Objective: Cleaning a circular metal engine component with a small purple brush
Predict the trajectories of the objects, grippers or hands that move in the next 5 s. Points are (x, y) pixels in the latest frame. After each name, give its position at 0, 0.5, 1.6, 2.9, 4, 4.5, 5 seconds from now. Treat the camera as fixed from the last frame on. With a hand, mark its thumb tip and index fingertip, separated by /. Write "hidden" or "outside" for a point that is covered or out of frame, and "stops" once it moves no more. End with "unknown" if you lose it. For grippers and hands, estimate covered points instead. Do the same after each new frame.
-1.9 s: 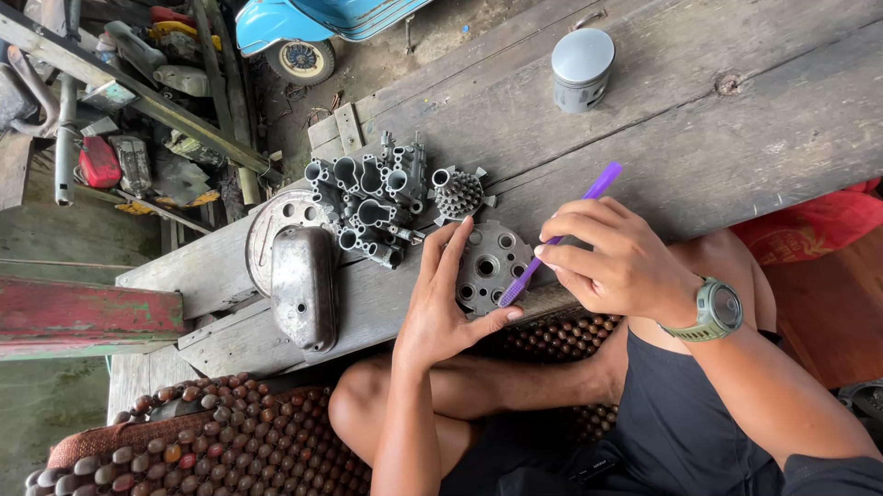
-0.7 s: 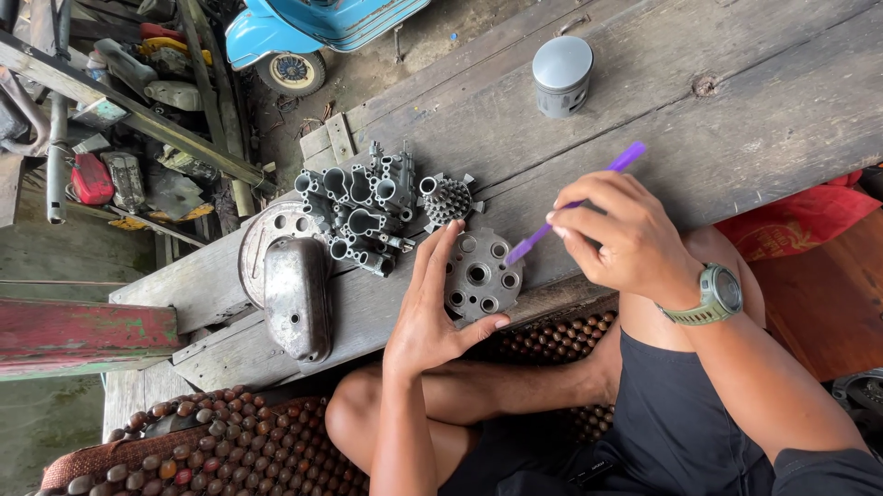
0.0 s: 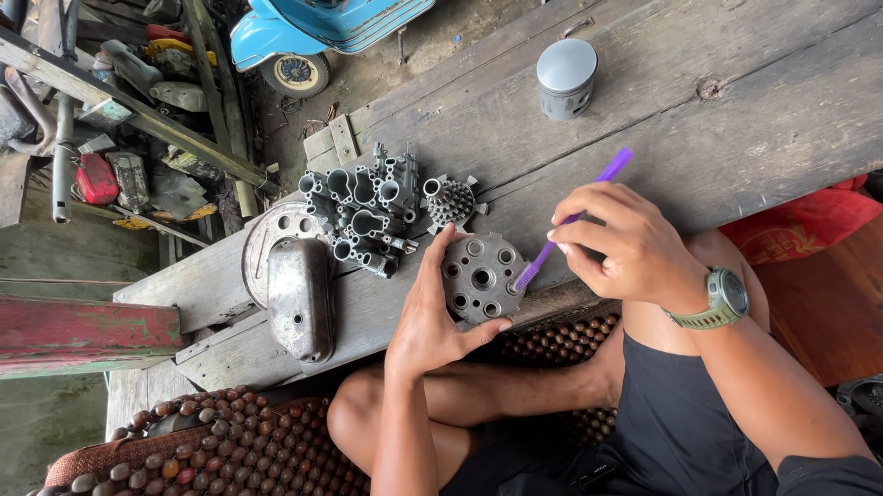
purple toothbrush: (571, 220) (579, 198) (577, 204) (540, 220) (529, 222) (536, 216) (540, 214)
left hand: (507, 328)/(449, 225) (506, 332)/(456, 230) (502, 332)/(460, 232) stops
right hand: (563, 236)/(557, 244) (567, 211)/(557, 221) (569, 216)/(557, 224) (533, 232)/(518, 240) (538, 236)/(505, 238) (545, 233)/(509, 232) (547, 227)/(516, 229)

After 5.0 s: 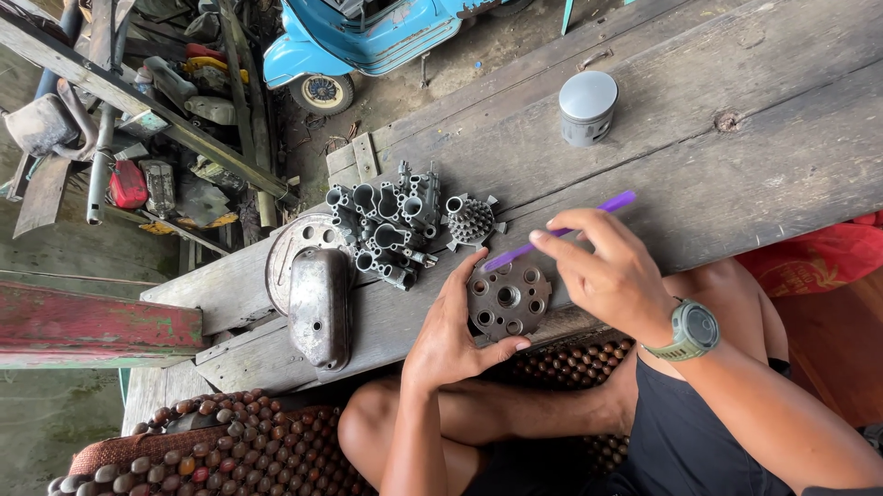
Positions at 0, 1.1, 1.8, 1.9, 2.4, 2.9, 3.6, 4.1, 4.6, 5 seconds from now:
purple toothbrush: (559, 231) (571, 232) (565, 234) (552, 243) (556, 242) (556, 244) (546, 257) (550, 251) (556, 243) (552, 253)
right hand: (565, 245)/(535, 245) (567, 244)/(544, 239) (563, 248)/(539, 251) (552, 259)/(531, 261) (556, 255)/(527, 261) (554, 254)/(535, 261) (543, 267)/(527, 273) (551, 260)/(524, 265) (555, 252)/(534, 257) (550, 260)/(530, 265)

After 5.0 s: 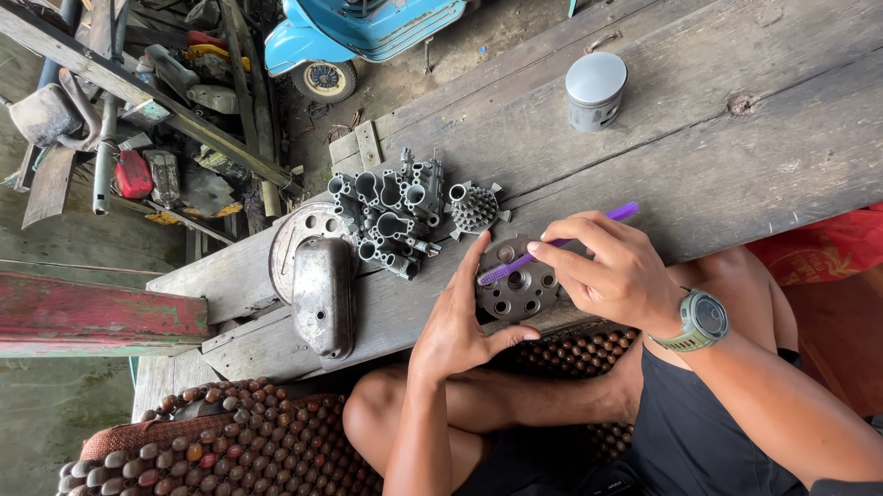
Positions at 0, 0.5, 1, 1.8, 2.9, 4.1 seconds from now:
round metal plate with holes: (517, 280) (517, 279) (515, 275) (498, 263) (503, 271) (506, 277)
purple toothbrush: (557, 242) (560, 244) (558, 248) (558, 253) (553, 265) (554, 268)
left hand: (535, 340)/(482, 230) (537, 336)/(477, 231) (542, 339)/(480, 232) (531, 318)/(451, 227) (535, 323)/(465, 240) (539, 331)/(471, 241)
right hand: (556, 250)/(534, 255) (555, 250)/(536, 257) (553, 255)/(537, 262) (560, 257)/(541, 271) (557, 271)/(534, 271) (560, 274)/(537, 270)

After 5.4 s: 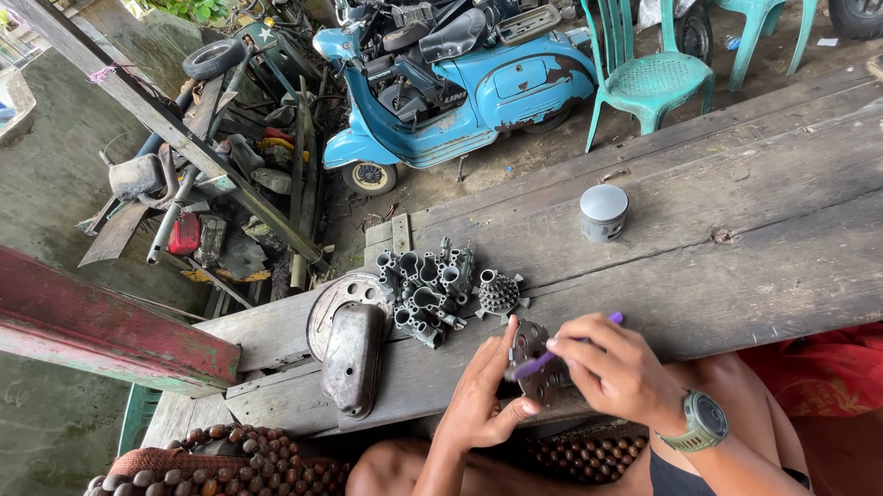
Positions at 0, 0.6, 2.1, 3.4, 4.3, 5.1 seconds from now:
purple toothbrush: (566, 347) (565, 349) (566, 339) (573, 327) stops
right hand: (568, 352)/(552, 343) (569, 354)/(552, 346) (571, 345)/(549, 335) (582, 331)/(559, 323) stops

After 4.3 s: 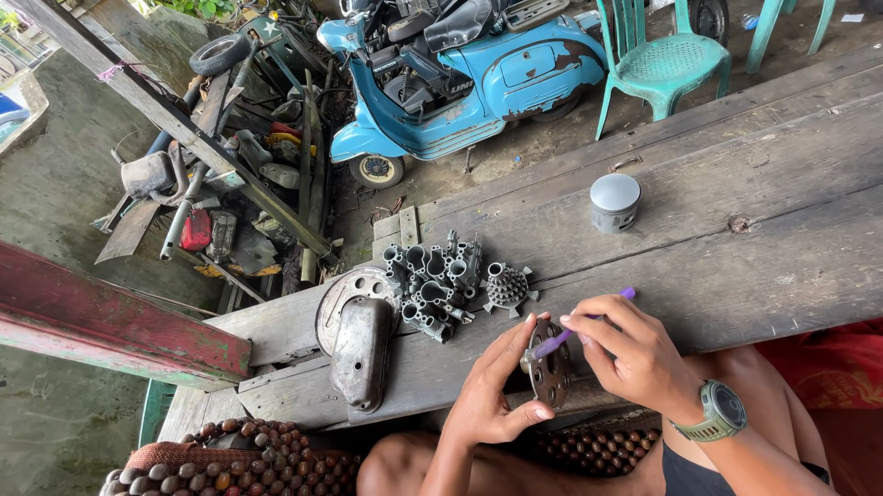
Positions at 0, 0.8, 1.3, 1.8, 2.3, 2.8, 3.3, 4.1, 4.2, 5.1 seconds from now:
round metal plate with holes: (549, 362) (549, 363) (549, 367) (548, 379) (518, 368) (503, 357) stops
purple toothbrush: (581, 324) (581, 325) (581, 330) (585, 322) (582, 321) (596, 315) (596, 316) (599, 307) (598, 317) (597, 319)
left hand: (548, 414)/(535, 317) (552, 418)/(531, 314) (546, 419)/(528, 313) (508, 388)/(542, 327) (459, 350)/(532, 326) (445, 334)/(521, 320) (453, 333)/(528, 323) (448, 331)/(530, 316) (445, 334)/(530, 319) (439, 332)/(522, 321)

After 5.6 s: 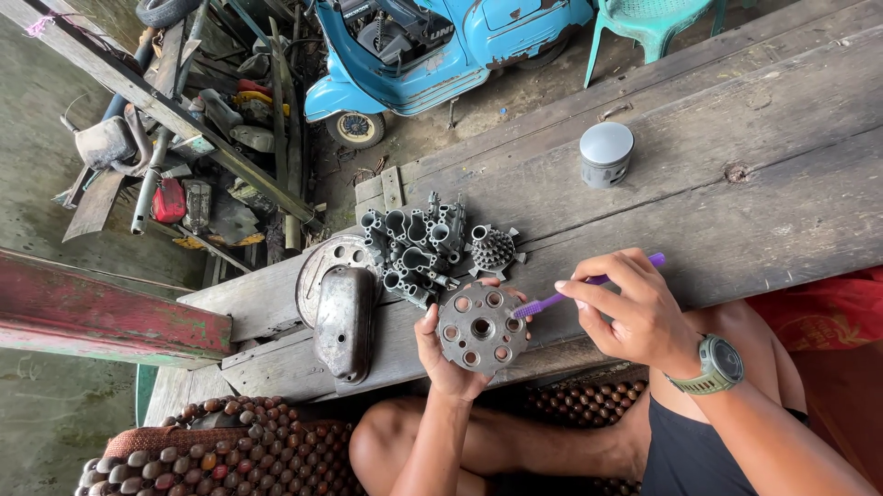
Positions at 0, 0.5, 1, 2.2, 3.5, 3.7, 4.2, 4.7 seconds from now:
purple toothbrush: (586, 284) (587, 281) (588, 278) (587, 277) (589, 285) (582, 289) (570, 292) (573, 276)
left hand: (427, 308)/(497, 279) (434, 296)/(501, 277) (441, 303)/(501, 285) (444, 305)/(504, 290) (427, 296)/(491, 274) (428, 297)/(493, 276) (429, 299)/(495, 277) (431, 290)/(490, 277)
right hand: (583, 293)/(562, 293) (585, 289)/(563, 290) (586, 284)/(566, 287) (586, 282)/(565, 282) (582, 295)/(561, 295) (579, 294)/(553, 298) (567, 298)/(539, 306) (571, 283)/(542, 286)

